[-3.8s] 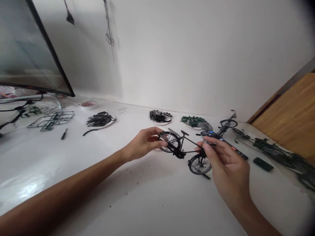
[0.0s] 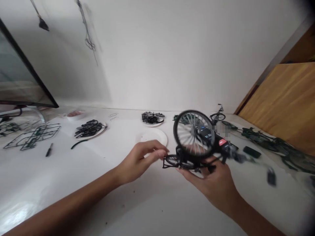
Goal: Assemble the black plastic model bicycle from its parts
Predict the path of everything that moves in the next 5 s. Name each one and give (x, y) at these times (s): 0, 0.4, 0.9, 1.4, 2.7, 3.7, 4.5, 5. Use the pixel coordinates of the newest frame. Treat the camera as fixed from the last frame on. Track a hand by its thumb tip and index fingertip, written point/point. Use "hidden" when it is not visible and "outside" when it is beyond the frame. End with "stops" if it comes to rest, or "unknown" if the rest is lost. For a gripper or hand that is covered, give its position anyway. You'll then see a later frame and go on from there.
black model bicycle: (197, 149) (173, 203) (169, 202) hidden (172, 153) (162, 181) stops
small black plastic kickstand: (167, 163) (164, 169) (165, 169) (164, 175) (153, 168) (159, 207) stops
left hand: (163, 150)/(167, 154) (164, 172)/(169, 174) (164, 172)/(170, 172) (163, 173)/(172, 177) (143, 136)/(146, 136) (147, 140)/(149, 139) (166, 166)/(165, 139) (167, 166)/(165, 140)
right hand: (179, 165)/(179, 150) (184, 185)/(167, 177) (185, 189)/(171, 178) unknown

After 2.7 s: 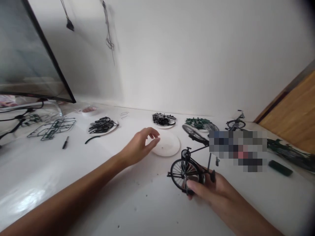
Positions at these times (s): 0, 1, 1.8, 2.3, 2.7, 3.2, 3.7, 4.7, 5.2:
black model bicycle: (195, 161) (183, 191) (183, 191) (183, 191) (183, 191) (183, 191) (180, 182) (188, 189) (184, 187)
small black plastic kickstand: (170, 174) (177, 220) (177, 220) (177, 220) (177, 220) (177, 220) hidden hidden hidden
left hand: (159, 139)/(160, 138) (160, 142)/(162, 141) (188, 175)/(192, 145) (189, 175)/(192, 147) (190, 179)/(204, 160) (174, 179)/(173, 183) (189, 206)/(175, 200) (175, 206)/(178, 204) (175, 209)/(178, 202)
right hand: (187, 177)/(185, 174) (186, 184)/(186, 175) (194, 173)/(189, 171) (195, 173)/(193, 170) (195, 172)/(203, 180) (201, 186)/(238, 202) (193, 191)/(223, 202) (198, 218)/(198, 233) (194, 226)/(190, 231)

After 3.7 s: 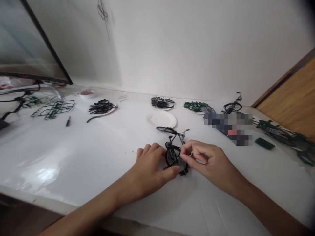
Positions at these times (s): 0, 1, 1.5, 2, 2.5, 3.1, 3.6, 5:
black model bicycle: (174, 151) (180, 153) (177, 152) (175, 152) (175, 151) (174, 151) (176, 153) (165, 152)
left hand: (180, 166)/(169, 164) (168, 165)/(171, 164) (168, 167)/(171, 163) (168, 167)/(170, 164) (167, 167)/(170, 164) (166, 166)/(168, 163) (166, 165)/(169, 163) (151, 167)/(153, 162)
right hand: (185, 156)/(208, 162) (186, 172)/(184, 179) (182, 177)/(178, 179) (184, 191)/(177, 183) (183, 193)/(175, 183) (183, 199)/(172, 185) (187, 170)/(192, 183) (201, 149)/(207, 154)

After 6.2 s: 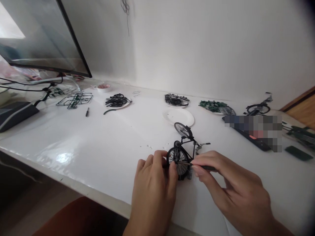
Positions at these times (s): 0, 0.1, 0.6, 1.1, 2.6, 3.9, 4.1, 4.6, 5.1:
small screwdriver with dark handle: (199, 167) (199, 167) (198, 167) (195, 164) (192, 162) (194, 162) (192, 160) (193, 162) (191, 164)
right hand: (198, 165)/(195, 167) (198, 166)/(195, 167) (194, 166)/(196, 168) (195, 165)/(186, 160) (200, 163)/(188, 146) (195, 159)/(191, 155) (198, 160)/(190, 148) (200, 163)/(189, 153) (199, 165)/(187, 155)

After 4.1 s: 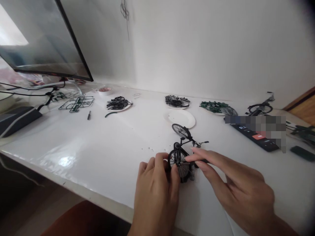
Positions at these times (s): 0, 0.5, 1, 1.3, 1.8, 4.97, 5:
black model bicycle: (183, 151) (184, 150) (183, 150) (183, 150) (183, 151) (223, 178) (223, 182)
small black plastic kickstand: hidden hidden hidden hidden hidden (199, 128) (193, 136)
small screwdriver with dark handle: (194, 162) (195, 165) (193, 167) (197, 165) (196, 166) (250, 158) (244, 157)
right hand: (200, 162)/(192, 150) (203, 165)/(191, 156) (202, 167)/(189, 157) (198, 162)/(191, 161) (198, 165)/(190, 162) (231, 138)/(228, 151) (225, 140)/(224, 152)

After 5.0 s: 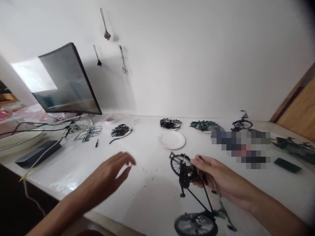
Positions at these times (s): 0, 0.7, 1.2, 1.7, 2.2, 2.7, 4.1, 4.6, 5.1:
black model bicycle: (193, 193) (186, 189) (187, 190) (187, 188) (187, 188) (187, 188) (181, 199) (177, 200) (178, 203)
small screwdriver with dark handle: (208, 170) (199, 167) (200, 167) (208, 167) (206, 170) (210, 158) hidden hidden hidden
left hand: (136, 161)/(141, 161) (161, 135)/(162, 136) (163, 135)/(163, 138) (193, 154)/(187, 142) (192, 155)/(185, 142) (183, 150)/(182, 145) (183, 165)/(187, 168) (184, 168)/(187, 170) (183, 168)/(187, 171)
right hand: (193, 158)/(196, 168) (187, 164)/(201, 172) (187, 163)/(200, 172) (194, 154)/(213, 166) (193, 155)/(210, 165) (193, 157)/(212, 165) (191, 175)/(190, 181) (190, 179)/(190, 185) (191, 180)/(185, 180)

